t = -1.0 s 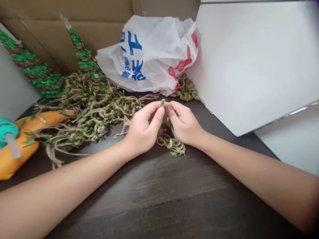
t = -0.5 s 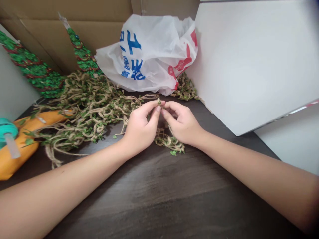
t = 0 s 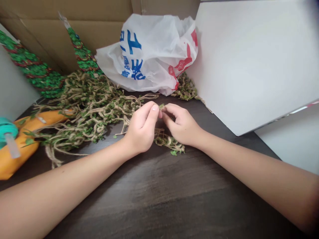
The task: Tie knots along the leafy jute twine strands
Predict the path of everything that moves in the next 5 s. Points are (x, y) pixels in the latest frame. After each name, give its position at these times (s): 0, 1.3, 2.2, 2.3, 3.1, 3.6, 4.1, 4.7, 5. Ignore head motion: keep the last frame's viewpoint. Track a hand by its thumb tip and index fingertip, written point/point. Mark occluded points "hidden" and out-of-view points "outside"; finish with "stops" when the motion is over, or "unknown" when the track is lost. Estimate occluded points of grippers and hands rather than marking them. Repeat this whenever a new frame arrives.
leafy jute twine strand: (163, 136) (170, 140) (164, 135) (166, 135) (163, 132) stops
left hand: (158, 106)/(159, 120) (163, 119)/(177, 113) (156, 112)/(164, 105) (160, 112)/(164, 116) (165, 108)/(170, 106) (165, 109)/(171, 107) (162, 108)/(169, 105) (161, 106)/(158, 121) (165, 109)/(160, 122)
right hand: (161, 114)/(160, 120) (164, 113)/(162, 103) (161, 111)/(161, 117) (163, 109)/(163, 116) (162, 112)/(160, 113) (161, 116)/(161, 104) (165, 113)/(157, 117) (161, 111)/(162, 116) (161, 112)/(165, 120)

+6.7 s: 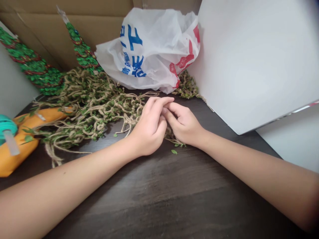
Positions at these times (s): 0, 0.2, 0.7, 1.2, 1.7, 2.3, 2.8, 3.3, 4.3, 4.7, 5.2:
leafy jute twine strand: (170, 133) (169, 132) (169, 131) (174, 125) (174, 126) (177, 124) (176, 124) (174, 129) (174, 129) (174, 128) (177, 128)
left hand: (163, 117)/(176, 101) (162, 116)/(169, 103) (162, 112)/(163, 120) (163, 112)/(162, 122) (168, 110)/(176, 104) (166, 110)/(171, 106) (169, 112)/(173, 117) (164, 107)/(172, 102) (163, 107)/(166, 105) (164, 109)/(161, 100) (163, 112)/(165, 109)
right hand: (162, 110)/(159, 117) (162, 110)/(161, 116) (164, 111)/(176, 122) (169, 102)/(173, 111) (170, 102)/(163, 110) (181, 95)/(171, 107) (174, 97)/(174, 109) (164, 108)/(164, 116) (165, 106)/(165, 114) (167, 106)/(169, 116) (175, 104)/(181, 115)

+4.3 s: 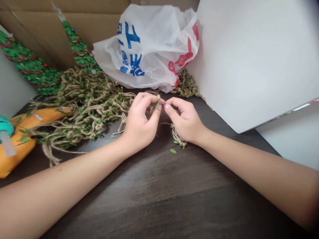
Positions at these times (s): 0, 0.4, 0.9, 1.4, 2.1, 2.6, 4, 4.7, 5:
leafy jute twine strand: (172, 128) (173, 127) (176, 127) (177, 126) (176, 136) (176, 140) (168, 121) (169, 122) (170, 127)
left hand: (162, 106)/(165, 104) (162, 108)/(160, 99) (161, 111)/(164, 108) (159, 112)/(162, 91) (153, 105)/(162, 103) (164, 111)/(171, 101) (161, 105)/(169, 112) (158, 104)/(166, 104) (158, 108)/(162, 114)
right hand: (164, 105)/(164, 113) (166, 105)/(167, 115) (174, 103)/(180, 114) (174, 95)/(175, 106) (162, 106)/(161, 112) (162, 111)/(158, 117) (165, 104)/(166, 114) (165, 105)/(163, 103) (163, 110)/(165, 116)

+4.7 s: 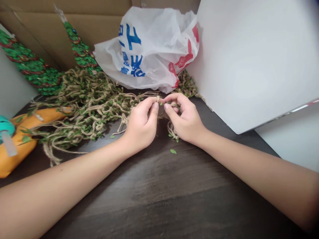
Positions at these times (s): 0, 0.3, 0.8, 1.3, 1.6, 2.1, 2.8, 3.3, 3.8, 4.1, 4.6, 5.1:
leafy jute twine strand: (169, 122) (170, 127) (168, 122) (169, 129) (169, 128) (171, 124) (171, 127) (165, 114) (167, 120) (163, 114) (167, 121) (164, 117)
left hand: (159, 104)/(166, 105) (159, 108)/(162, 114) (157, 100)/(160, 108) (162, 108)/(158, 121) (163, 111)/(158, 122) (160, 113)/(159, 116) (166, 116)/(164, 117) (154, 102)/(153, 105) (158, 113)/(165, 110) (154, 106)/(160, 103) (168, 109)/(168, 119) (165, 105)/(169, 104)
right hand: (165, 106)/(164, 104) (163, 111)/(165, 116) (163, 107)/(160, 111) (162, 111)/(159, 115) (165, 110)/(164, 117) (168, 104)/(168, 112) (165, 107)/(164, 112) (163, 107)/(163, 113) (162, 114)/(160, 121) (161, 110)/(159, 113) (164, 104)/(166, 114) (160, 107)/(163, 118)

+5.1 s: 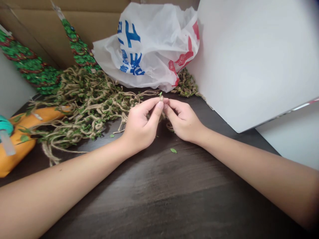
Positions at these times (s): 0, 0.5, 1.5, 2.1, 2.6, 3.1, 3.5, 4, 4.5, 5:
leafy jute twine strand: (164, 116) (166, 114) (166, 121) (166, 122) (166, 123) (168, 124) stops
left hand: (165, 104)/(169, 103) (161, 106)/(165, 108) (161, 108)/(161, 118) (161, 110)/(162, 118) (160, 111)/(162, 118) (160, 114)/(162, 119) stops
right hand: (160, 106)/(163, 117) (161, 114)/(169, 121) (160, 107)/(170, 120) (160, 110)/(171, 121) (161, 110)/(173, 121) stops

